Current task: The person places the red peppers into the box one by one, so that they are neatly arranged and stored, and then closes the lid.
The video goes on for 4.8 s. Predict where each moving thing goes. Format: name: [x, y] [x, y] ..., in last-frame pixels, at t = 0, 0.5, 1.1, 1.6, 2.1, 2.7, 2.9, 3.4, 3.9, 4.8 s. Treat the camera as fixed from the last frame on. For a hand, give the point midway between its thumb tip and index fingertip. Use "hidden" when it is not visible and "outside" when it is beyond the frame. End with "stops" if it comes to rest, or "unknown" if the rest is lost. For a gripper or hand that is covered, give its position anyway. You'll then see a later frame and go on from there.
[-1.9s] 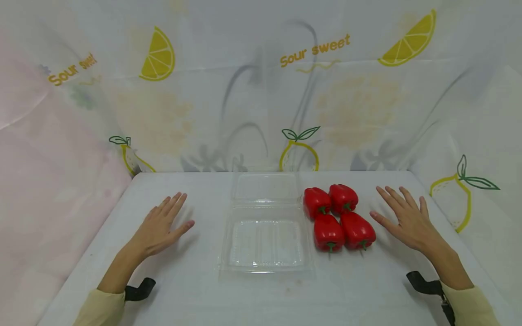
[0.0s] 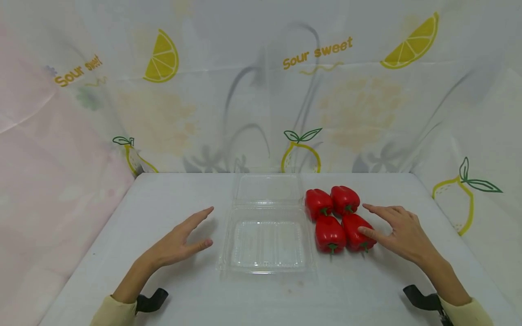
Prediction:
left hand: [207, 226] [212, 230] [217, 236] [218, 237] unknown
right hand: [359, 219] [357, 224] [355, 228] [355, 230] [355, 229] [357, 231] [358, 230] [359, 228] [358, 228] [361, 232]

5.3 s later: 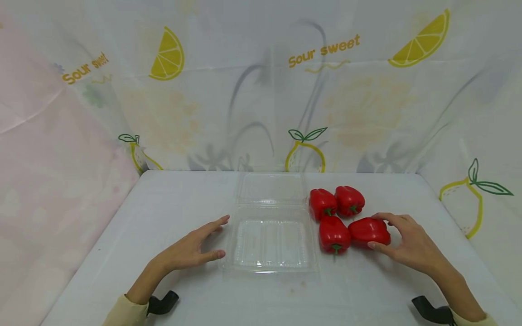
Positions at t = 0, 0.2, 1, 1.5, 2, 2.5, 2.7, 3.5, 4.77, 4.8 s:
red bell pepper: [369, 232] [370, 229] [364, 223] [341, 224] [322, 226] [303, 229] [295, 230] [268, 241] [252, 248] [252, 248]
right hand: [367, 233] [369, 231] [363, 226] [343, 225] [323, 226] [302, 229] [295, 231] [266, 243] [248, 250] [248, 250]

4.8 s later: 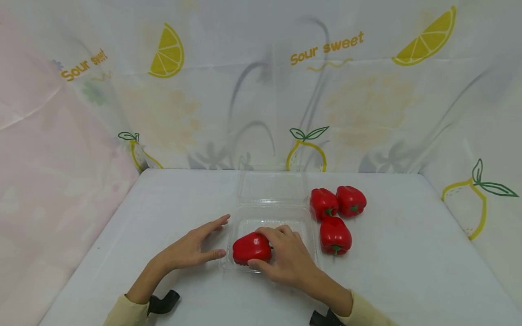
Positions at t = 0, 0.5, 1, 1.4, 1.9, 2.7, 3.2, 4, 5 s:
right hand: [248, 250] [247, 251] [254, 244] [270, 236] [286, 229] [308, 228] [318, 229] [327, 238] [332, 241]

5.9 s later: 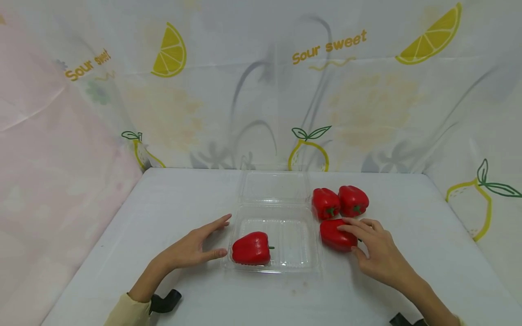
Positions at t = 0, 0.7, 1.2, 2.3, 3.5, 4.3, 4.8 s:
red bell pepper: [338, 235] [338, 234] [337, 234] [342, 234] [333, 228] [313, 231] [302, 238]
right hand: [342, 242] [341, 238] [340, 236] [343, 236] [339, 230] [321, 231] [309, 237]

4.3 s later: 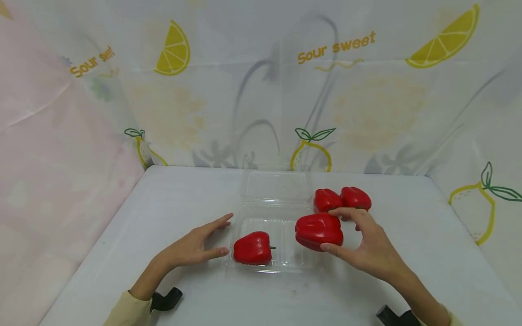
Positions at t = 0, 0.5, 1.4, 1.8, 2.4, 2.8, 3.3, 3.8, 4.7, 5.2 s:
red bell pepper: [319, 232] [307, 237] [297, 246] [295, 247] stops
right hand: [323, 232] [311, 238] [297, 248] [295, 250] [295, 252] [294, 252] [293, 253] [293, 253] [308, 236] [324, 223]

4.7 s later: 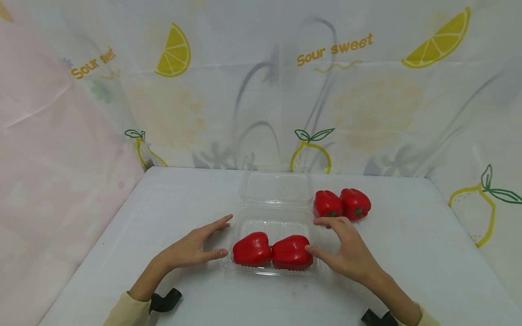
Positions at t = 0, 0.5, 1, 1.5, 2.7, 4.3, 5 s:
right hand: [308, 238] [324, 225] [332, 218] [339, 212] [347, 204] [355, 205] [361, 206]

